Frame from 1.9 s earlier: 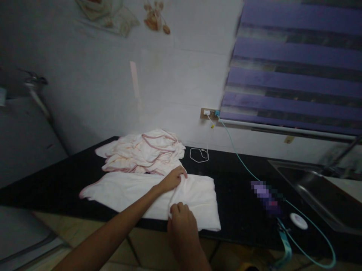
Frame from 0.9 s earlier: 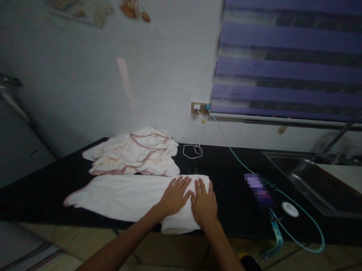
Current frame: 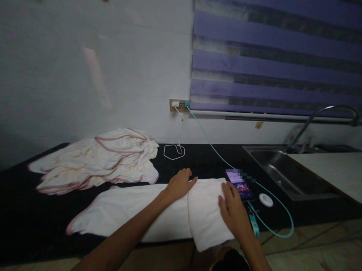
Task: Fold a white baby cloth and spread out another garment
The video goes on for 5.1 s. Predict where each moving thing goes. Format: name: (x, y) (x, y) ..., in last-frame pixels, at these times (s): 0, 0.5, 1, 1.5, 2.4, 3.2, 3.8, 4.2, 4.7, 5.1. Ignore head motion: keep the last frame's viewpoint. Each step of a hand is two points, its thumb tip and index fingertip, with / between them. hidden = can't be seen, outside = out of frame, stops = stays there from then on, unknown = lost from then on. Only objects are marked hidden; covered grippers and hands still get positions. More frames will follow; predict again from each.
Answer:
white baby cloth with pink trim: (170, 212) (176, 216) (177, 218) (187, 214) (159, 205) (160, 208) (174, 212) (193, 211) stops
left hand: (198, 179)/(193, 179) (217, 185)/(224, 178) (222, 190)/(227, 190) (225, 185)/(237, 189) (162, 185)/(179, 184) (189, 190)/(191, 180) (203, 193)/(204, 182) (197, 177)/(203, 174) (163, 195)/(157, 197) (158, 181)/(149, 185)
right hand: (222, 198)/(223, 185) (234, 219)/(243, 217) (230, 220)/(232, 218) (232, 215)/(239, 208) (165, 229)/(155, 211) (182, 220)/(183, 204) (205, 223)/(200, 210) (205, 199)/(203, 188) stops

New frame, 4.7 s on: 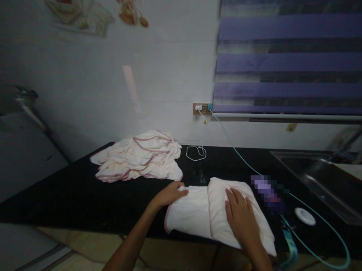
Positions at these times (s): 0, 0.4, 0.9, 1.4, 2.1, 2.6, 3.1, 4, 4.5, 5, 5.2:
white baby cloth with pink trim: (218, 212) (219, 210) (221, 211) (223, 211) (229, 207) (236, 211) (235, 211) (237, 207) (235, 220) (235, 212) (227, 221)
left hand: (189, 192)/(182, 193) (184, 178)/(175, 182) (188, 203)/(186, 205) (199, 196)/(196, 201) (218, 184)/(215, 180) (228, 192)/(231, 189) (224, 206)/(231, 194) (209, 203)/(227, 194) (207, 242)/(226, 207) (223, 205)/(224, 205) (221, 190)/(222, 192)
right hand: (229, 203)/(226, 191) (229, 203)/(227, 191) (230, 203)/(227, 190) (231, 203)/(227, 191) (216, 207)/(216, 190) (210, 209)/(213, 195) (227, 212)/(221, 203) (220, 243)/(225, 208) (241, 246)/(227, 220) (250, 221)/(240, 204) (242, 194)/(236, 185)

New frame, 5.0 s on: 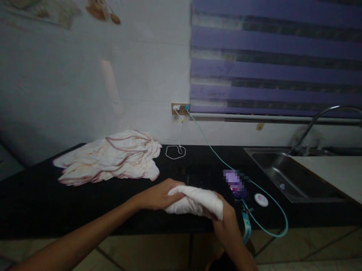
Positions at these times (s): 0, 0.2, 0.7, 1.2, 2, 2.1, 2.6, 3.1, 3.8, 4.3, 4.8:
white baby cloth with pink trim: (196, 202) (187, 210) (195, 205) (198, 188) (210, 162) (210, 160) (218, 152) (220, 151) (216, 152) stops
left hand: (186, 196)/(189, 197) (186, 184)/(189, 186) (190, 189)/(195, 191) (187, 176)/(186, 169) (204, 171)/(207, 164) (207, 167)/(208, 160) (218, 160)/(216, 152) (217, 154)/(215, 147) (197, 164)/(197, 166) (158, 162)/(153, 162) (141, 150)/(134, 150)
right hand: (211, 209)/(204, 195) (206, 186)/(203, 179) (197, 180)/(197, 170) (197, 205)/(199, 189) (201, 168)/(199, 168) (200, 165)/(198, 165) (199, 163)/(199, 169) (205, 164)/(202, 167) (206, 165)/(206, 169) stops

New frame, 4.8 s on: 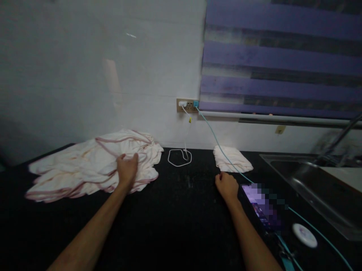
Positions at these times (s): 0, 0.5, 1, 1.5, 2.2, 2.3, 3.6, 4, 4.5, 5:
white garment with pink trim: (118, 154) (134, 153) (161, 176) (161, 179) (167, 193) (167, 194) (166, 181) (188, 192) (188, 190) (185, 211)
left hand: (139, 154)/(130, 153) (181, 171)/(181, 172) (208, 215)/(209, 209) (178, 179)/(185, 176) (201, 198)/(183, 205) (202, 197)/(185, 205) (189, 182)/(185, 181) (204, 204)/(203, 202) (192, 189)/(190, 181) (182, 180)/(183, 167)
right hand: (220, 176)/(220, 180) (219, 176)/(220, 180) (200, 181)/(197, 175) (197, 182)/(196, 182) (198, 175)/(202, 184) (198, 175)/(202, 184) unknown

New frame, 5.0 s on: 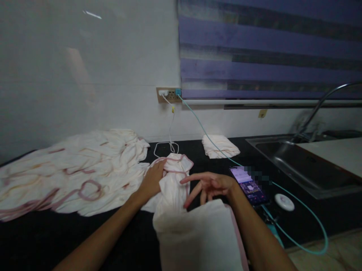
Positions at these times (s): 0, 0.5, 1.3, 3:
white garment with pink trim: (178, 203) (180, 204) (185, 197) (191, 221)
left hand: (171, 174)/(170, 160) (180, 181)/(185, 166) (177, 176)/(177, 174) (192, 214)/(188, 216)
right hand: (211, 186)/(185, 185) (186, 178)/(184, 168) (204, 167)/(204, 158) (198, 159)/(200, 170)

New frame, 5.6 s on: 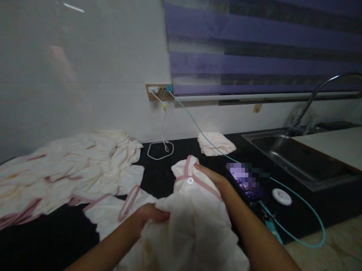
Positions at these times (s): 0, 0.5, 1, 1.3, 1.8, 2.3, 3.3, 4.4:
white garment with pink trim: hidden (164, 205) (166, 208) (168, 207) (168, 210) (158, 208) (165, 206) (172, 209)

